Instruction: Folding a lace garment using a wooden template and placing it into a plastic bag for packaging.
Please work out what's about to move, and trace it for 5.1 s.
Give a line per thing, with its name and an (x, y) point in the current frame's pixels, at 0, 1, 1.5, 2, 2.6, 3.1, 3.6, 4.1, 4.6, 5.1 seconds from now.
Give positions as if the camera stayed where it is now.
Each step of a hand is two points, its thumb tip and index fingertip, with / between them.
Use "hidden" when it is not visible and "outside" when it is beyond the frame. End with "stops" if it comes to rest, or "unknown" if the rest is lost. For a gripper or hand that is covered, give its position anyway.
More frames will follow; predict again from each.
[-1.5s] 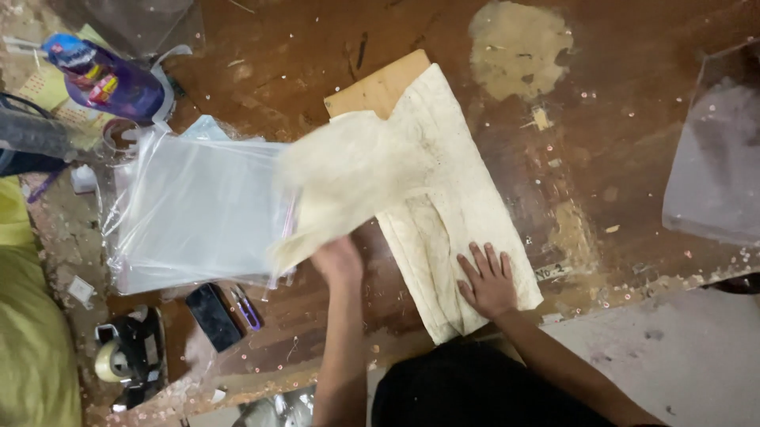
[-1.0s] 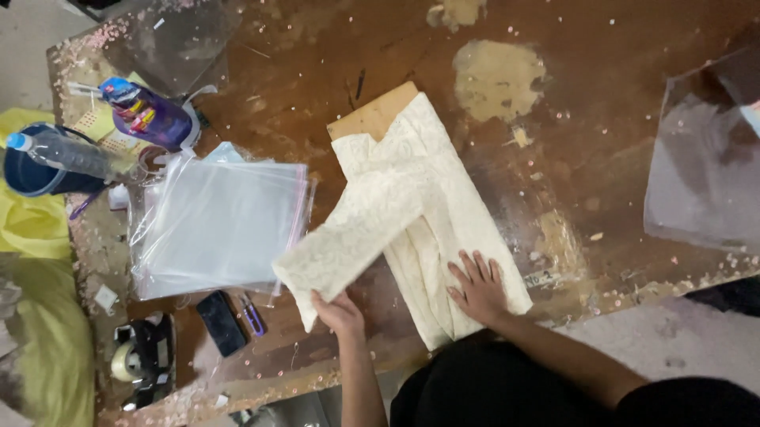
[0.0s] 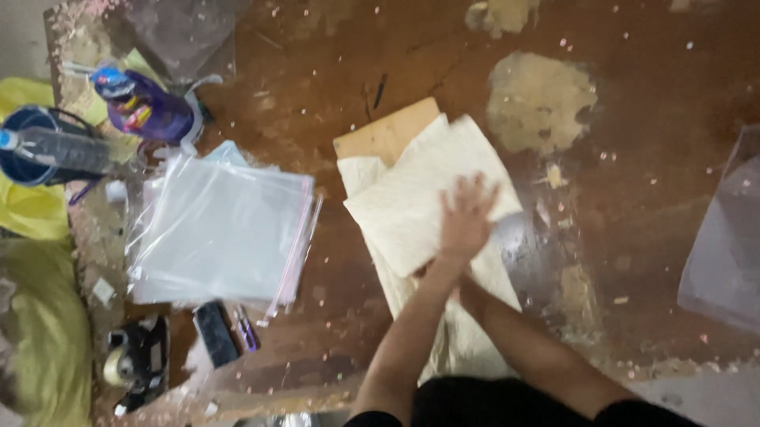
cream lace garment: (430, 243) (436, 255) (449, 271) (439, 257) (417, 210) (409, 210) (430, 285) (442, 286) (438, 293) (437, 297)
wooden template board: (389, 133) (389, 133) (389, 133) (389, 133) (389, 133) (382, 145) (457, 359) (464, 359) (467, 371) (471, 383)
left hand: (489, 222)/(494, 183) (440, 227)/(426, 203) (451, 262)/(442, 234) (398, 347)/(418, 331) (358, 217)/(357, 215) (356, 201)/(343, 202) (383, 353)/(390, 337) (395, 342)/(382, 331) (398, 342)/(389, 331) (402, 356)/(394, 340)
right hand: (417, 266)/(423, 241) (416, 283)/(429, 267) (483, 248)/(491, 219) (523, 310)/(491, 297) (456, 188)/(469, 186) (442, 191)/(460, 184) (503, 273)/(494, 267) (556, 240)/(556, 238) (491, 293)/(504, 280) (496, 294)/(505, 277)

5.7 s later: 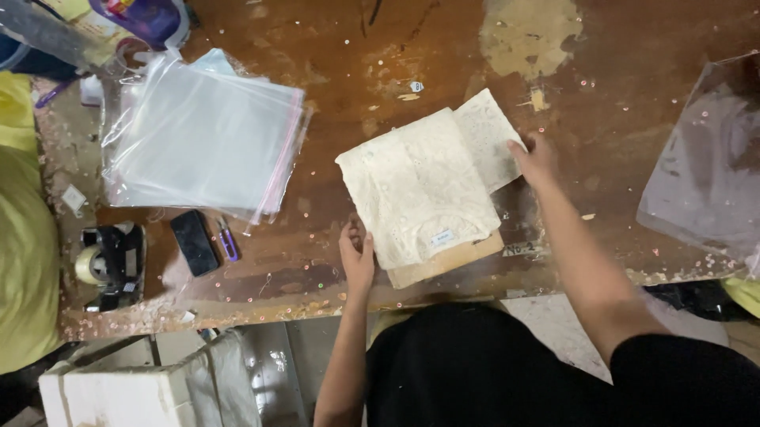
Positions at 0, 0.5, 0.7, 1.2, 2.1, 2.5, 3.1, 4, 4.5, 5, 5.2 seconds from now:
cream lace garment: (419, 187) (419, 189) (415, 189) (417, 187) (406, 195) (408, 211) (417, 209) (410, 211) (520, 261) (480, 286) (486, 268)
wooden template board: (448, 260) (448, 260) (445, 261) (544, 319) (619, 160) stops
clear plastic bag: hidden hidden hidden hidden hidden hidden hidden (301, 173) (360, 218) (393, 200) (391, 204)
left hand: (370, 232)/(351, 225) (381, 223)/(357, 220) (380, 223)/(356, 221) (380, 224)/(376, 224) (377, 233)/(361, 233) (382, 233)/(354, 230) (426, 254)/(420, 226) (338, 191)/(336, 188) (431, 259)/(427, 229) (446, 237)/(463, 222) (455, 265)/(472, 253)
right hand: (507, 147)/(526, 141) (442, 226)/(441, 210) (443, 272)/(449, 279) (600, 360)/(590, 367) (404, 201)/(403, 167) (438, 194)/(454, 184) (388, 215)/(423, 188) (392, 207)/(425, 191) (503, 251)/(543, 237) (475, 296)/(463, 264) (472, 285)/(477, 256)

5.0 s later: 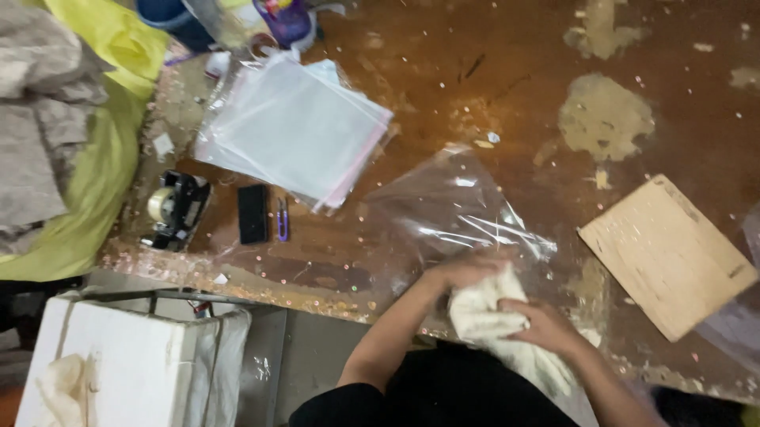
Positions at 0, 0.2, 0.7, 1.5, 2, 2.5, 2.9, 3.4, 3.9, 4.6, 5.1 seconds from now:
cream lace garment: (513, 326) (524, 309) (498, 268) (496, 272) (501, 270) (479, 233) (493, 251) (481, 250) (487, 250) (480, 248) (512, 214)
clear plastic bag: (457, 219) (455, 222) (454, 197) (504, 186) (486, 222) (484, 224) (495, 261) (491, 250) (494, 250) (488, 249) (518, 218)
left hand: (499, 265)/(517, 257) (503, 292)/(520, 287) (530, 299)/(541, 283) (458, 210)/(480, 218) (528, 316)/(530, 293) (532, 348)/(537, 330) (456, 255)/(460, 262) (492, 221)/(485, 200) (505, 238)/(504, 212) (465, 253)/(427, 233) (544, 271)/(530, 262)
right hand: (507, 334)/(501, 301) (508, 321)/(516, 297) (500, 287)/(511, 286) (485, 265)/(508, 242) (488, 273)/(503, 252) (459, 235)/(477, 213) (474, 246)/(501, 223) (479, 239)/(491, 220) (492, 283)/(485, 266) (513, 290)/(538, 263) (525, 265)/(516, 251)

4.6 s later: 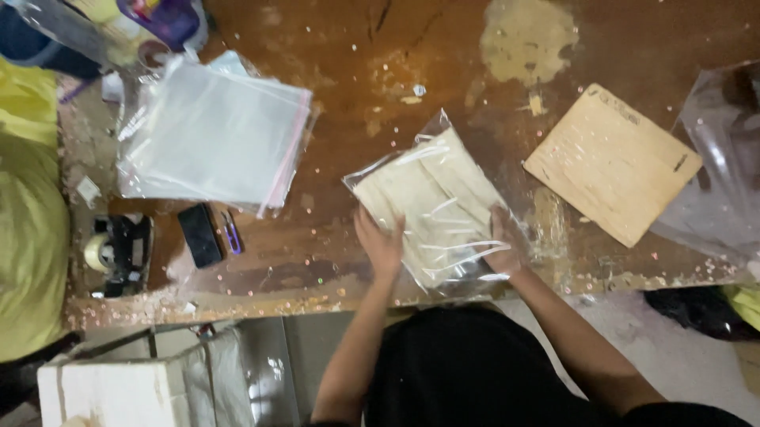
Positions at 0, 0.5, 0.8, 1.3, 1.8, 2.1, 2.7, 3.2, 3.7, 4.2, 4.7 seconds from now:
cream lace garment: (430, 206) (446, 166) (441, 168) (414, 146) (415, 162) (420, 162) (418, 164) (418, 164) (418, 164) (419, 181) (434, 160)
clear plastic bag: (435, 206) (448, 170) (443, 176) (416, 156) (416, 171) (420, 172) (421, 177) (421, 174) (418, 179) (419, 182) (434, 160)
left hand: (408, 219)/(368, 208) (477, 220)/(465, 213) (441, 243)/(410, 220) (385, 227)/(378, 196) (435, 252)/(430, 210) (397, 243)/(387, 209) (377, 247)/(384, 251) (362, 237)/(359, 230) (374, 264)/(380, 259) (370, 228)/(359, 222) (453, 215)/(455, 199)
right hand: (472, 238)/(490, 205) (469, 215)/(461, 201) (476, 243)/(472, 236) (454, 221)/(463, 201) (438, 235)/(445, 205) (436, 236)/(439, 204) (384, 267)/(390, 264) (708, 278)/(726, 269) (482, 243)/(473, 235) (487, 214)/(487, 211) (407, 245)/(433, 224)

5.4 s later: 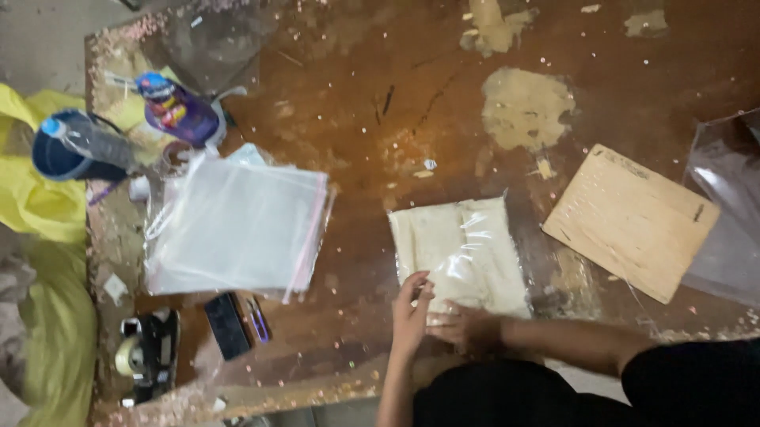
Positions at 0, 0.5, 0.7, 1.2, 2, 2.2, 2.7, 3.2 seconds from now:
left hand: (426, 287)/(428, 276) (409, 268)/(411, 260) (433, 281)/(434, 273) (477, 334)/(474, 319) outside outside outside outside
right hand: (445, 334)/(439, 329) (449, 154)/(439, 143) (465, 276)/(451, 252) (503, 366)/(500, 339) outside outside outside outside

